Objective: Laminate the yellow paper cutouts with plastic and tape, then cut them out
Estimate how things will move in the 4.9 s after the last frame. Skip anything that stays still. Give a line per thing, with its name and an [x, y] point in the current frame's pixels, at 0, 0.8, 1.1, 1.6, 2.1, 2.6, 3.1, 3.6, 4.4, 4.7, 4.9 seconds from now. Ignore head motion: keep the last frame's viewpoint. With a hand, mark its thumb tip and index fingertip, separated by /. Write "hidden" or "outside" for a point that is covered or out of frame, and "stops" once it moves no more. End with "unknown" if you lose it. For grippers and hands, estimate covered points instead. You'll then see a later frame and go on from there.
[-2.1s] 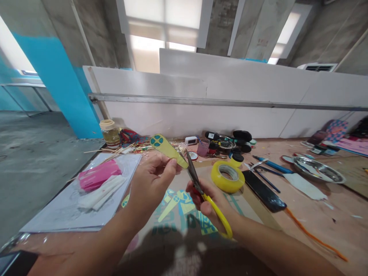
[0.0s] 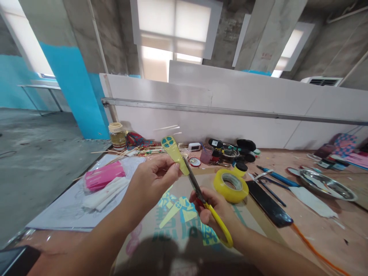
yellow-handled scissors: [204, 203] [202, 198] [204, 199] [205, 200] [206, 200] [207, 200] [207, 199] [211, 199] [211, 198] [208, 200] [207, 203]
yellow paper cutout with teal flower: [175, 154] [185, 162] [186, 162] [185, 162] [186, 163] [190, 167] [190, 167] [194, 165] [197, 171] [193, 174] [190, 175]
left hand: [178, 165]/[177, 178] [184, 172]/[184, 184] [185, 172]/[184, 185] [188, 172]/[184, 187] [187, 173]/[184, 188] [191, 177]/[187, 191] [191, 177]/[189, 192] [193, 179]/[190, 163] [190, 192]/[190, 168] [189, 166]/[184, 165] [186, 167]/[180, 176]
right hand: [201, 214]/[190, 205] [205, 207]/[188, 199] [207, 210]/[189, 199] [209, 212]/[191, 200] [208, 209]/[190, 198] [210, 210]/[191, 196] [208, 210]/[192, 197] [212, 211]/[195, 196] [209, 208]/[196, 196] [208, 212]/[193, 198] [211, 216]/[190, 201]

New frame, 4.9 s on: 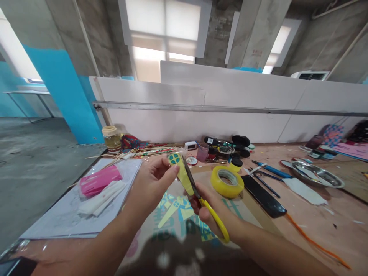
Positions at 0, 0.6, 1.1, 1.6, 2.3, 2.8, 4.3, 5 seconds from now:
yellow paper cutout with teal flower: [183, 173] [185, 176] [185, 177] [185, 180] stops
left hand: [179, 166]/[173, 176] [183, 167]/[171, 144] [183, 172]/[163, 136] [182, 174]/[165, 136] [184, 174]/[167, 138] [184, 173]/[162, 138] [184, 171]/[174, 181] [182, 170]/[174, 181]

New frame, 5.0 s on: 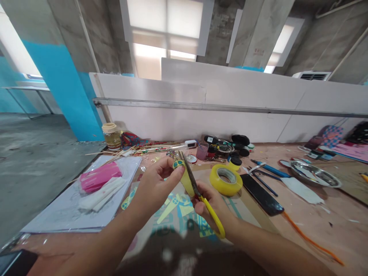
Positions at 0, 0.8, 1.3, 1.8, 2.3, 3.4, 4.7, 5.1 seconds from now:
yellow-handled scissors: [200, 196] [200, 197] [199, 196] [200, 197] [200, 196] [199, 196] [207, 185] [204, 188]
yellow paper cutout with teal flower: [186, 178] [171, 178] [172, 184] [171, 186] [168, 186] [173, 175] [177, 166] [176, 163]
left hand: [182, 167]/[174, 177] [178, 161]/[175, 169] [179, 167]/[174, 175] [179, 168]/[174, 176] [180, 167]/[176, 176] [178, 169]/[175, 176] [174, 165]/[172, 178] [196, 177]/[189, 179]
right hand: [198, 209]/[190, 199] [191, 208]/[185, 196] [196, 207]/[184, 195] [198, 208]/[186, 196] [195, 208]/[185, 195] [192, 206]/[184, 195] [204, 194]/[193, 186] [201, 193]/[190, 188]

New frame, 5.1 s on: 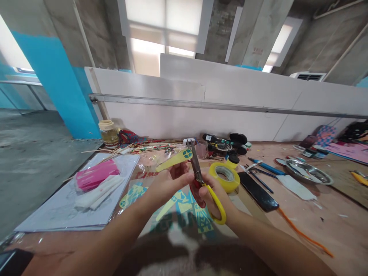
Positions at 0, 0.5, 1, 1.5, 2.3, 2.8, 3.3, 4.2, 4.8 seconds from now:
yellow-handled scissors: [204, 185] [200, 193] [199, 194] [200, 194] [201, 190] [199, 175] [193, 185] [192, 178] [187, 185]
yellow paper cutout with teal flower: [175, 160] [163, 166] [163, 174] [164, 176] [156, 168] [179, 175] stops
left hand: [195, 175]/[188, 177] [180, 160]/[180, 170] [180, 165]/[179, 174] [180, 165]/[181, 173] [178, 164]/[175, 174] [189, 179]/[187, 184] [168, 188]/[169, 180] [151, 144]/[149, 145] [158, 158]/[156, 156]
right hand: [201, 190]/[190, 186] [195, 201]/[184, 192] [200, 203]/[184, 192] [198, 204]/[186, 193] [194, 198]/[188, 187] [185, 182]/[188, 173] [184, 186]/[184, 178] [183, 183]/[183, 174] [180, 189]/[179, 179]

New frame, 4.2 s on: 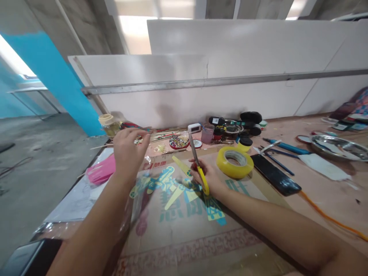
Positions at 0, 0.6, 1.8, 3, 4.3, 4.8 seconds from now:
yellow-handled scissors: [198, 167] [193, 175] [225, 172] [220, 169] [209, 191] [208, 192]
yellow paper cutout with teal flower: hidden hidden [172, 154] [173, 147] [163, 163] [163, 163]
left hand: [149, 135]/[148, 136] [163, 148]/[161, 146] [187, 161]/[186, 165] [184, 161]/[180, 170] [186, 165]/[190, 172] [190, 165]/[188, 167]
right hand: [188, 173]/[189, 163] [186, 179]/[184, 169] [226, 192]/[205, 168] [215, 177]/[206, 165] [196, 201]/[190, 186] [201, 203]/[192, 188]

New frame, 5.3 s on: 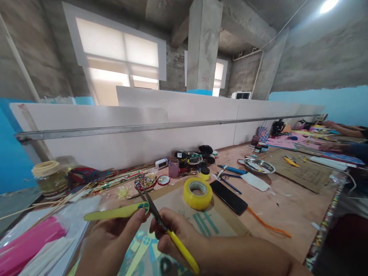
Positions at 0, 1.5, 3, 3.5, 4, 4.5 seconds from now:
yellow paper cutout with teal flower: [118, 212] [120, 209] [122, 199] [119, 196] stops
left hand: [146, 208]/[145, 212] [139, 210]/[140, 215] [131, 207]/[134, 217] [130, 207]/[131, 218] [128, 207]/[131, 219] [126, 209]/[129, 215]
right hand: [159, 246]/[153, 235] [153, 246]/[151, 236] [147, 255]/[151, 239] [145, 259]/[151, 239] [146, 258]/[151, 239] [143, 257]/[151, 238]

